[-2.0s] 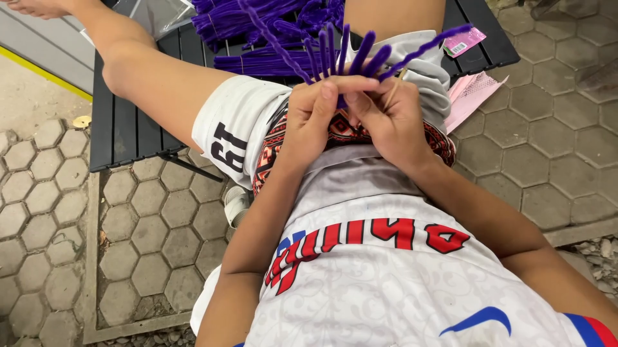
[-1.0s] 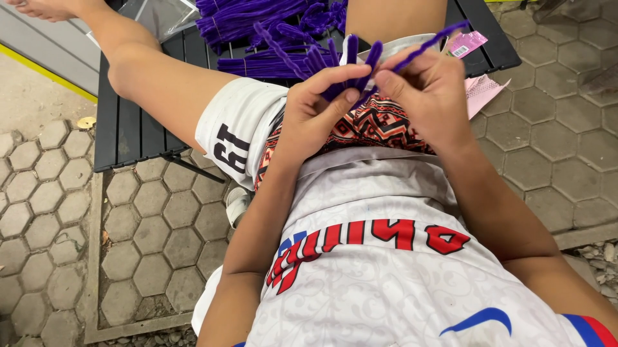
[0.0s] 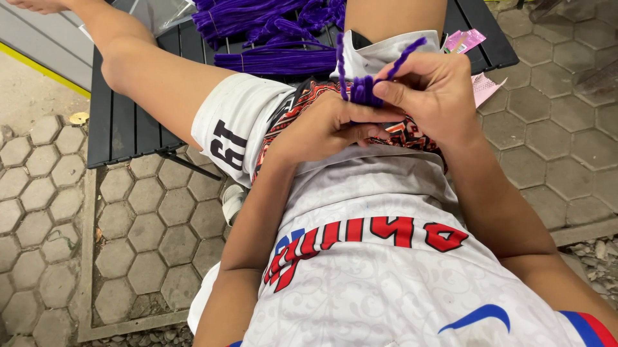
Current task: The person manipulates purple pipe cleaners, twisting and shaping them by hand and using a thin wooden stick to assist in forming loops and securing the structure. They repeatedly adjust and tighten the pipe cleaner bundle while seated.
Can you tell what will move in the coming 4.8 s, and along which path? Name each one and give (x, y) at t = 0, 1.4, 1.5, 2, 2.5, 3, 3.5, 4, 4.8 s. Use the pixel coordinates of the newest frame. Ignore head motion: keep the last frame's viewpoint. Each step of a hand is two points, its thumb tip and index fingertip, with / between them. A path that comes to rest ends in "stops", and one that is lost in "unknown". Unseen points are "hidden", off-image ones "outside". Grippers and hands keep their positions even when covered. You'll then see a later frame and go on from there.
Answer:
purple pipe cleaner petal: (363, 91) (333, 76) (334, 78) (346, 78) (340, 77) (341, 80) (335, 84) (355, 105) (360, 140)
thin wooden stick: (445, 46) (357, 92) (374, 94) (400, 70) (416, 75) (432, 81) (448, 87) (437, 77) (419, 65)
left hand: (374, 130)/(402, 117) (329, 78)/(370, 71) (335, 73)/(358, 57) (360, 78)/(361, 49) (347, 74)/(343, 45) (352, 79)/(348, 47) (318, 62)/(352, 55) (389, 138)/(402, 124) (378, 188)/(385, 200)
right hand: (372, 85)/(380, 80) (343, 107)/(360, 126) (343, 106)/(361, 128) (369, 83)/(377, 110) (360, 89)/(365, 79) (364, 89)/(365, 87) (398, 69)/(398, 73) (377, 100)/(377, 96) (363, 132)/(349, 116)

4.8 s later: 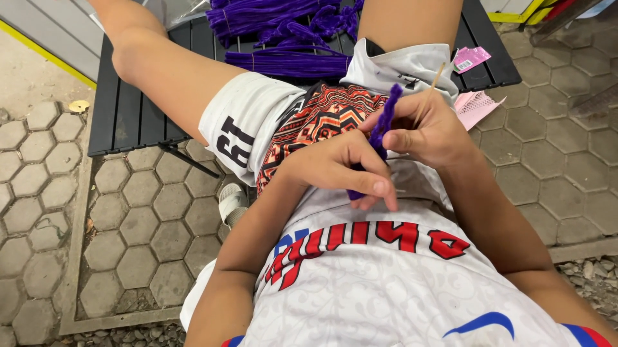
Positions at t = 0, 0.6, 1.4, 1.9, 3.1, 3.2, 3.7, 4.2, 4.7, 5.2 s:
purple pipe cleaner petal: (375, 145) (359, 101) (339, 91) (335, 91) (335, 104) (349, 114) (335, 102) (350, 108) (358, 105) (353, 98)
thin wooden stick: (436, 77) (481, 117) (452, 103) (449, 102) (454, 101) (455, 101) (432, 118) (456, 103) (427, 88) (412, 94)
left hand: (390, 193)/(396, 205) (358, 159)/(379, 64) (359, 88)/(360, 81) (356, 91)/(356, 82) (366, 113)/(365, 101) (384, 130)/(381, 116) (369, 102)/(366, 93) (381, 124)/(378, 110) (383, 123)/(378, 111) (378, 100)/(372, 107)
right hand: (378, 137)/(363, 121) (395, 104)/(401, 96) (386, 84)/(374, 83) (385, 87)/(382, 85) (377, 106)/(375, 114) (395, 93)/(394, 104) (376, 112)/(376, 118) (385, 109)/(385, 122) (380, 136)/(374, 127) (373, 125)/(382, 147)

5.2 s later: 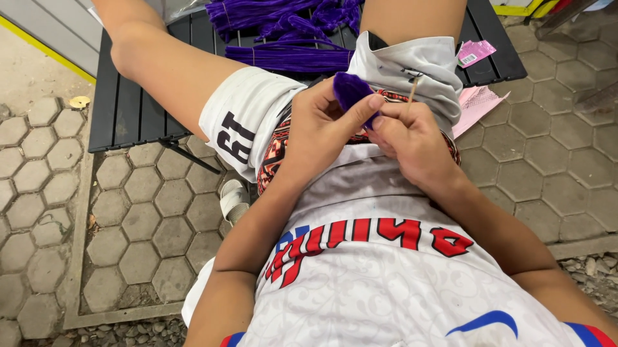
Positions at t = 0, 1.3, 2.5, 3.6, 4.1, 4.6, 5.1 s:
purple pipe cleaner petal: (353, 94) (363, 99) (334, 121) (349, 104) (358, 99) (362, 99) hidden
thin wooden stick: (413, 91) (406, 151) hidden (426, 137) (429, 123) (444, 109) (389, 130)
left hand: (379, 96)/(373, 104) (336, 81)/(371, 88) (333, 81)/(344, 95) (341, 68)/(352, 94) (342, 68)/(361, 89) (338, 76)/(350, 94) outside
right hand: (374, 122)/(383, 144) (392, 109)/(396, 118) (356, 142)/(358, 150) (361, 131)/(372, 136) (370, 123)/(382, 128) (383, 116)/(391, 123) (363, 113)/(366, 116)

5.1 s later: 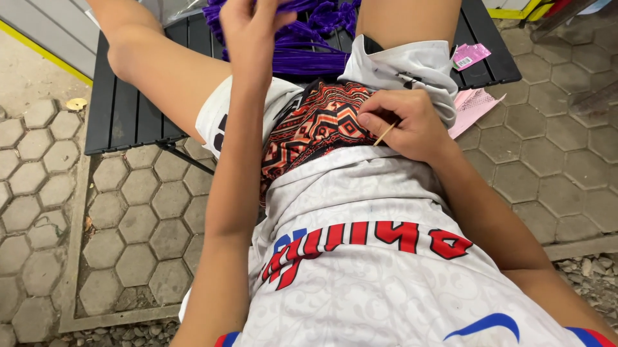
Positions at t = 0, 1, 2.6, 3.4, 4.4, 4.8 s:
thin wooden stick: (385, 133) (383, 146) (384, 145) (397, 131) (389, 126) (383, 161)
tied bundle of purple pipe cleaners: (299, 63) (300, 64) (306, 50) (294, 61) stops
small bunch of purple pipe cleaners: hidden hidden hidden hidden (318, 49) (281, 99)
left hand: outside (296, 59)/(299, 54) outside unknown
right hand: (360, 116)/(362, 119) (364, 121)/(367, 121) (367, 119)/(369, 119) (375, 102)/(374, 93) (377, 106)/(379, 108) (377, 146)/(377, 148)

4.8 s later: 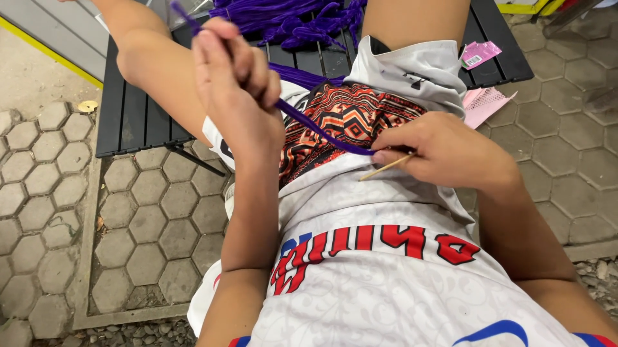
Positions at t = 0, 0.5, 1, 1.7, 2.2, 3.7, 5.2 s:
thin wooden stick: (386, 167) (520, 151) (518, 183) (500, 177) hidden (429, 87) (442, 127)
small bunch of purple pipe cleaners: (282, 106) (397, 101) (395, 111) (394, 128) (345, 80) (377, 86) (389, 101)
left hand: (208, 36)/(234, 40) (391, 114)/(413, 124) (393, 125)/(413, 122) (391, 138)/(402, 157) (338, 81)/(358, 83) (371, 84)/(369, 96) (380, 104)/(390, 120)
right hand: (380, 152)/(380, 154) (421, 77)/(428, 57) (407, 105)/(417, 94) (397, 126)/(397, 114) (352, 136)/(353, 87) (389, 91)/(377, 118) (391, 96)/(385, 90)

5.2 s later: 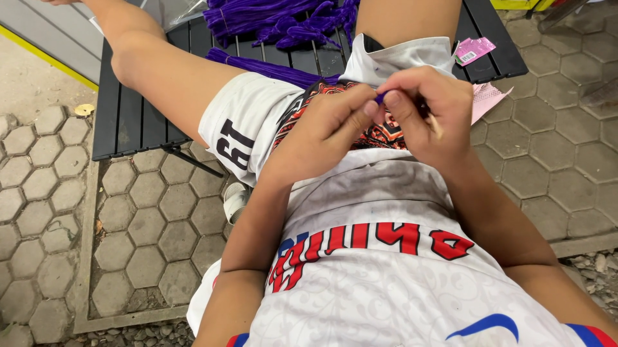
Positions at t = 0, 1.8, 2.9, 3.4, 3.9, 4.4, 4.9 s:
thin wooden stick: (434, 123) hidden (396, 62) (396, 50) (368, 62) (376, 56) (370, 68)
small bunch of purple pipe cleaners: (380, 99) (237, 186) (347, 74) (353, 72) (362, 72) (343, 66) (320, 60)
left hand: (371, 102)/(381, 117) (202, 221)/(190, 217) (338, 74)/(355, 65) (348, 84)/(347, 97) (351, 85)/(349, 87) (358, 90)/(358, 94) (321, 62)/(342, 69)
right hand: (381, 94)/(376, 88) (335, 14)/(343, 34) (361, 66)/(374, 76) (355, 69)/(368, 76) (365, 72)/(378, 89) (375, 71)/(390, 96) (346, 85)/(352, 82)

